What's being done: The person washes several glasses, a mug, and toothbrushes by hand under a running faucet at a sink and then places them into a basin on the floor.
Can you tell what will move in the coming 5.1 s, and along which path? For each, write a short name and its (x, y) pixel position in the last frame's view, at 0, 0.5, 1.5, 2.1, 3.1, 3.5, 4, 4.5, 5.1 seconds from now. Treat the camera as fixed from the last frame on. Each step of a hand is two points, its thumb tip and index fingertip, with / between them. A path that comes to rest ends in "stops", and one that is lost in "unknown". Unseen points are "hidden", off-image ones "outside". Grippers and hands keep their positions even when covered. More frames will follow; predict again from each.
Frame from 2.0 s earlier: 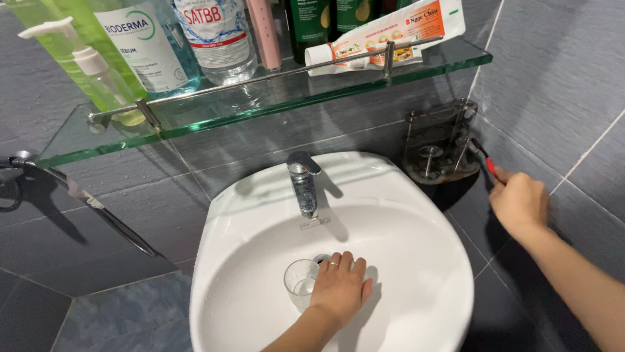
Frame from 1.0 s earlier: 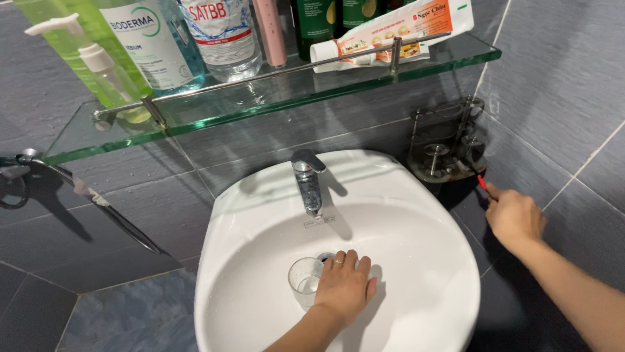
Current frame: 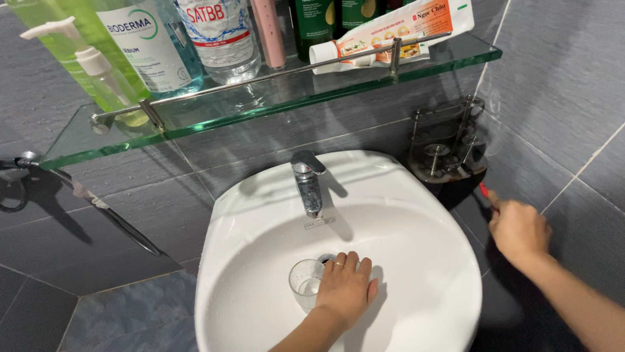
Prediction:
red and black toothbrush: (483, 189) (459, 182) (459, 155) (452, 167) (429, 167) (434, 183) (438, 191) (428, 176) (432, 171)
right hand: (494, 211)/(491, 203) (473, 201)/(465, 185) (468, 171)/(467, 170) (464, 183)/(456, 167) (444, 182)/(434, 169) (447, 203)/(437, 185) (452, 215)/(445, 195) (445, 193)/(433, 178) (451, 188)/(437, 170)

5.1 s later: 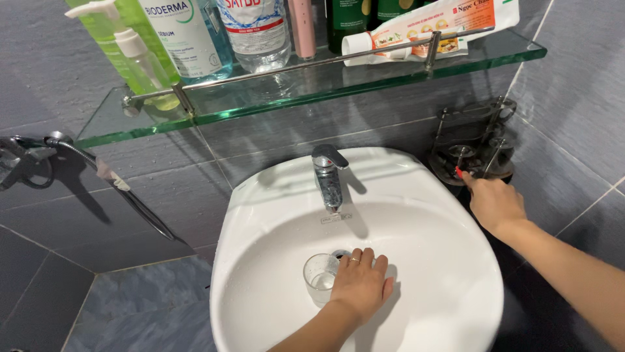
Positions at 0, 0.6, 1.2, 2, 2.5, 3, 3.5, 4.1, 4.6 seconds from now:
red and black toothbrush: (459, 172) (456, 167) (458, 190) (495, 199) (463, 193) (484, 201) (473, 197) (482, 202) (499, 196)
right hand: (478, 191)/(464, 171) (476, 189)/(460, 167) (472, 211)/(462, 191) (513, 226)/(500, 200) (480, 216)/(469, 196) (499, 227)/(491, 207) (490, 218)/(480, 198) (494, 229)/(491, 212) (507, 221)/(505, 209)

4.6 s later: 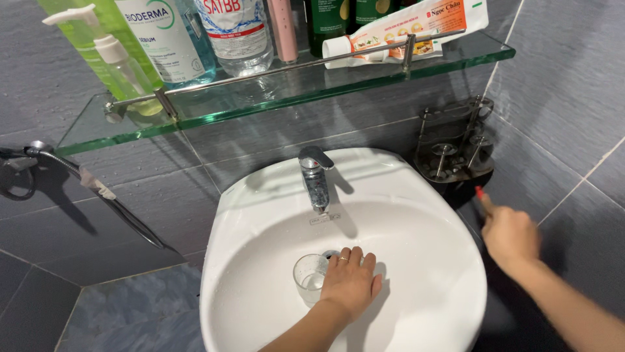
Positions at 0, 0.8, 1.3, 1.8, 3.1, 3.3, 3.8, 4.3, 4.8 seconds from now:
red and black toothbrush: (479, 192) (497, 185) (502, 172) (473, 181) (466, 165) (472, 163) (450, 189) (447, 185) (440, 175)
right hand: (487, 214)/(485, 204) (503, 208)/(511, 211) (508, 199)/(509, 189) (485, 205)/(478, 187) (473, 187)/(471, 178) (471, 187)/(476, 180) (462, 211)/(453, 193) (459, 205)/(451, 190) (448, 194)/(441, 176)

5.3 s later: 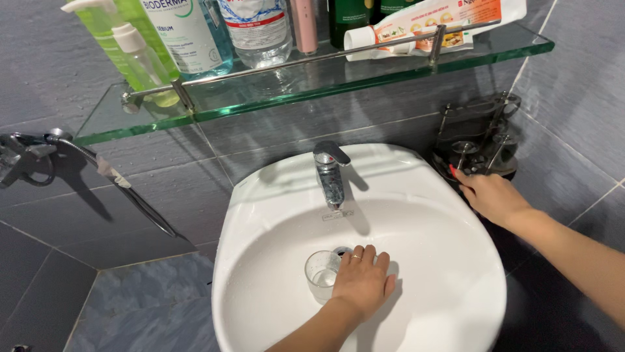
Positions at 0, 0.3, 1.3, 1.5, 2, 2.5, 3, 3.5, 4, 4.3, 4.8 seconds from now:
red and black toothbrush: (453, 170) (452, 171) (454, 165) (449, 158) (460, 184) (498, 194) (501, 191) (501, 189) (473, 195) (516, 190) (516, 193)
right hand: (462, 187)/(454, 170) (463, 188)/(456, 171) (461, 181)/(462, 183) (456, 175)/(454, 175) (470, 203)/(462, 187) (508, 219)/(502, 200) (509, 213)/(504, 195) (514, 213)/(509, 198) (483, 215)/(479, 198) (523, 210)/(518, 192) (526, 218)/(520, 200)

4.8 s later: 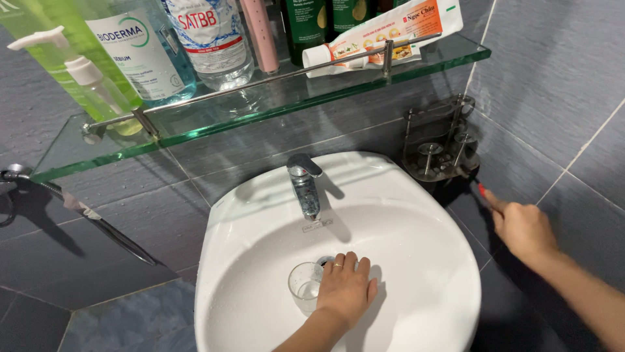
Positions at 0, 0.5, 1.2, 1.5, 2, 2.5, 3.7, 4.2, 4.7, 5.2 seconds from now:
red and black toothbrush: (481, 189) (455, 199) (489, 180) (462, 189) (483, 183) (487, 173) (492, 171) (476, 187) (492, 180) (465, 195)
right hand: (493, 211)/(486, 195) (470, 223)/(457, 201) (497, 198)/(496, 193) (477, 213)/(470, 197) (485, 202)/(494, 206) (491, 185)/(493, 186) (504, 191)/(499, 183) (481, 207)/(488, 216) (499, 198)/(496, 184) (482, 220)/(471, 199)

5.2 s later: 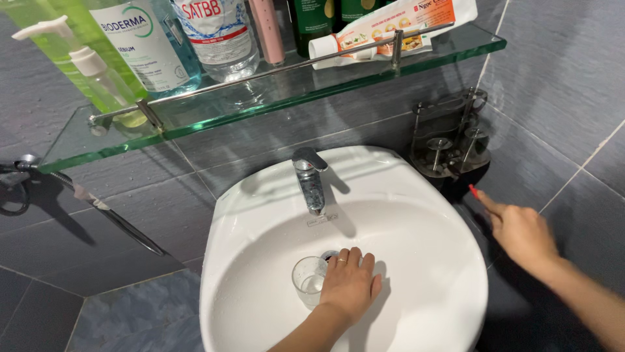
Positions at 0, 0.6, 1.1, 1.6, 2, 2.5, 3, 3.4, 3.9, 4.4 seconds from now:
red and black toothbrush: (474, 191) (459, 191) (465, 193) (458, 190) (472, 193) (485, 195) (484, 183) (480, 189) (465, 190) (478, 181)
right hand: (491, 217)/(480, 195) (472, 213)/(463, 192) (486, 215)/(473, 194) (477, 210)/(465, 191) (487, 216)/(479, 199) (501, 218)/(492, 205) (503, 207)/(504, 213) (496, 214)/(486, 196) (483, 215)/(471, 194) (496, 208)/(485, 188)

